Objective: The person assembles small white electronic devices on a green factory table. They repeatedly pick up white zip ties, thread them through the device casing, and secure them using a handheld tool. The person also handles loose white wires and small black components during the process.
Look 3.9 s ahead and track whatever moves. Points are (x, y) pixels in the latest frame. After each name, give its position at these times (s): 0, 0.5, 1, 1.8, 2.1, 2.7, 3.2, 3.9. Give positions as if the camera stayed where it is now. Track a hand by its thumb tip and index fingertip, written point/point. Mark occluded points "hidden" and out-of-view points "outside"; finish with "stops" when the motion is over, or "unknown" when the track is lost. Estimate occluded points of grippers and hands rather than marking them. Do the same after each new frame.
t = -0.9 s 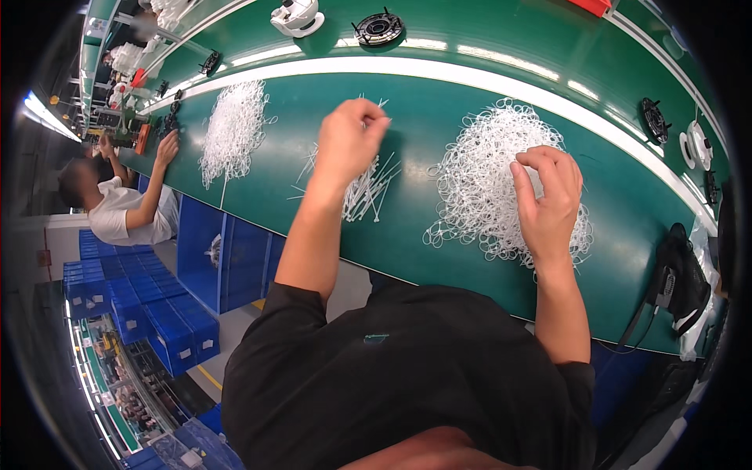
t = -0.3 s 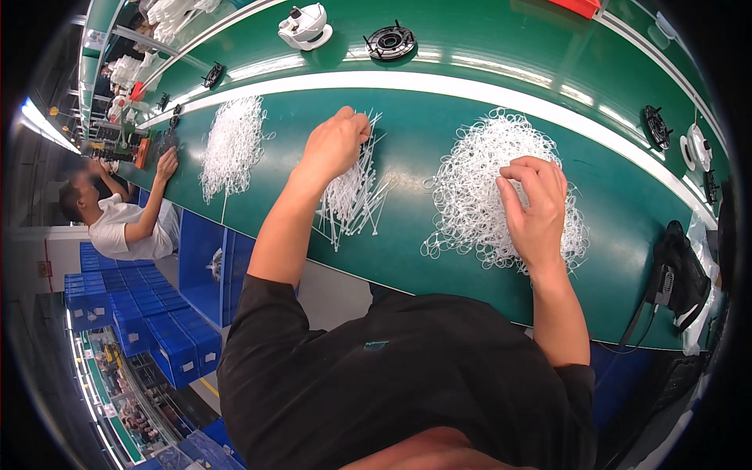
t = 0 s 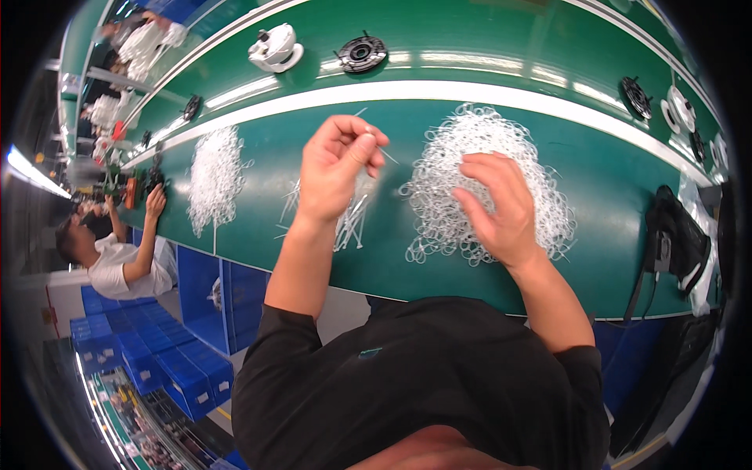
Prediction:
white zip tie: (381, 150) (454, 184) (452, 186) (459, 183) (465, 181) hidden hidden hidden
white zip tie: (357, 115) (357, 115) (357, 115) (357, 115) (357, 115) (346, 125) (457, 192) (467, 177)
left hand: (369, 137)/(370, 133) (443, 181)/(444, 174) (447, 179)/(446, 172) (452, 189)/(453, 182) (433, 170)/(433, 166) (332, 130)/(329, 128) (443, 186)/(443, 180) (448, 172)/(447, 164)

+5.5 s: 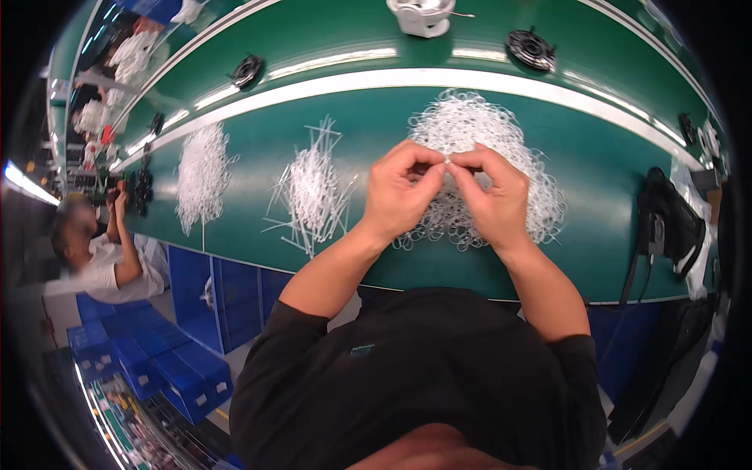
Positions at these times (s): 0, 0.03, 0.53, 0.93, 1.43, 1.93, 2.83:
white zip tie: hidden hidden hidden (334, 136) (390, 126) (433, 153) (445, 152)
left hand: (439, 167)/(439, 161) (441, 167)/(441, 161) (359, 132)/(355, 124) (340, 128)/(337, 124) (370, 113)/(373, 107) (421, 137)/(423, 132) (440, 151)/(438, 144)

